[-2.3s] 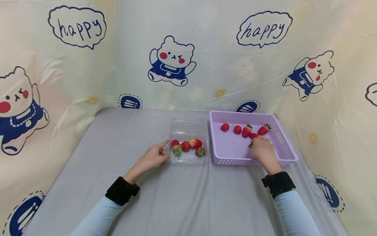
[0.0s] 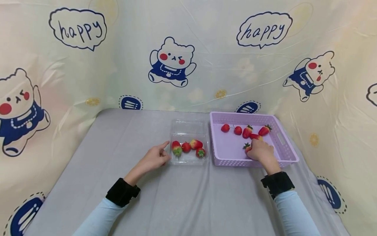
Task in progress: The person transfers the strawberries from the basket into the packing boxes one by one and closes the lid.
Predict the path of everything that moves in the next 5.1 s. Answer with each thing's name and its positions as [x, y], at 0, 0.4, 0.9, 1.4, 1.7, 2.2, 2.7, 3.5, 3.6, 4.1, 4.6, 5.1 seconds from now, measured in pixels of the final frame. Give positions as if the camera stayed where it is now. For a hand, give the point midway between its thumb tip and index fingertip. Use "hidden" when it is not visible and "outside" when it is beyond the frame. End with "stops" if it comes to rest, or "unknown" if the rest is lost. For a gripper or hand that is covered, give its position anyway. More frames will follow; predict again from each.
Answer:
large strawberry with green leaves: [249, 149] [248, 150] [246, 148] [244, 146] [243, 145] [241, 145] [237, 144] [233, 143] [233, 143] [231, 143] [228, 142] [225, 140]
right hand: [244, 153] [243, 153] [240, 151] [238, 148] [237, 148] [234, 148] [232, 147] [227, 145] [227, 145] [225, 145] [223, 144] [219, 142]

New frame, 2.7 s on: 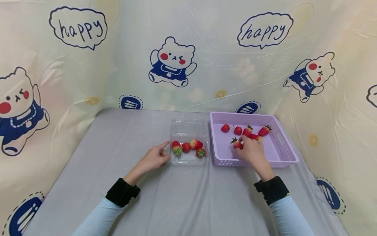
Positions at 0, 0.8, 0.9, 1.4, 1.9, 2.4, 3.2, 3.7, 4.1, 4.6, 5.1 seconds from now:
large strawberry with green leaves: [237, 144] [233, 143] [233, 143] [231, 143] [229, 142] [226, 141] [219, 140] [213, 141] [210, 141] [205, 143] [202, 145]
right hand: [232, 147] [227, 145] [227, 146] [225, 145] [223, 144] [219, 142] [212, 141] [207, 143] [203, 143] [199, 144] [196, 147]

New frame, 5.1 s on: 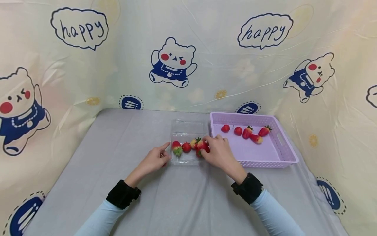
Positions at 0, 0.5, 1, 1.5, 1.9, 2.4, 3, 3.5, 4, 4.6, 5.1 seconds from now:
large strawberry with green leaves: [202, 146] [199, 147] [196, 148] [192, 151] [192, 151] [190, 153] stops
right hand: [196, 147] [193, 148] [189, 150] [186, 153] [186, 152] [184, 153] stops

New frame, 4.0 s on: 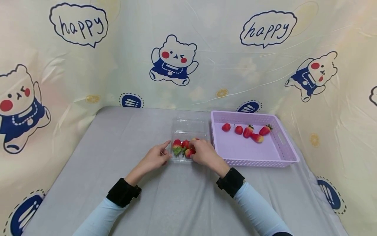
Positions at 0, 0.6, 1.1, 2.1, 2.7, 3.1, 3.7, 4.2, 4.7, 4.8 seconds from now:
right hand: [183, 153] [184, 153] [183, 153] [187, 146] [191, 142] [198, 137] [208, 130] [213, 127] [217, 126] [218, 126]

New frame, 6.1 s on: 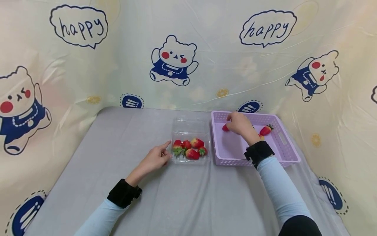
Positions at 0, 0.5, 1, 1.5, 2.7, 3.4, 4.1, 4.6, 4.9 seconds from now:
right hand: [222, 124] [223, 123] [220, 126] [221, 128] stops

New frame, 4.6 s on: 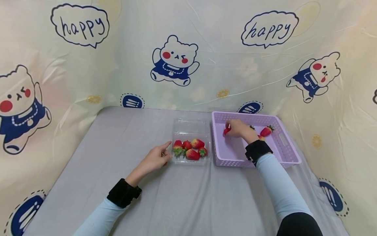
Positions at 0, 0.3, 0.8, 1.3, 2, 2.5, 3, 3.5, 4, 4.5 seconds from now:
small red strawberry: [227, 130] [226, 130] [225, 129] [224, 130] [222, 133] [221, 134] [220, 135] [214, 137] [210, 140] [203, 146]
right hand: [221, 132] [220, 131] [219, 130] [218, 132] [216, 135] [214, 136] [213, 137] [206, 140] [201, 144] [196, 147]

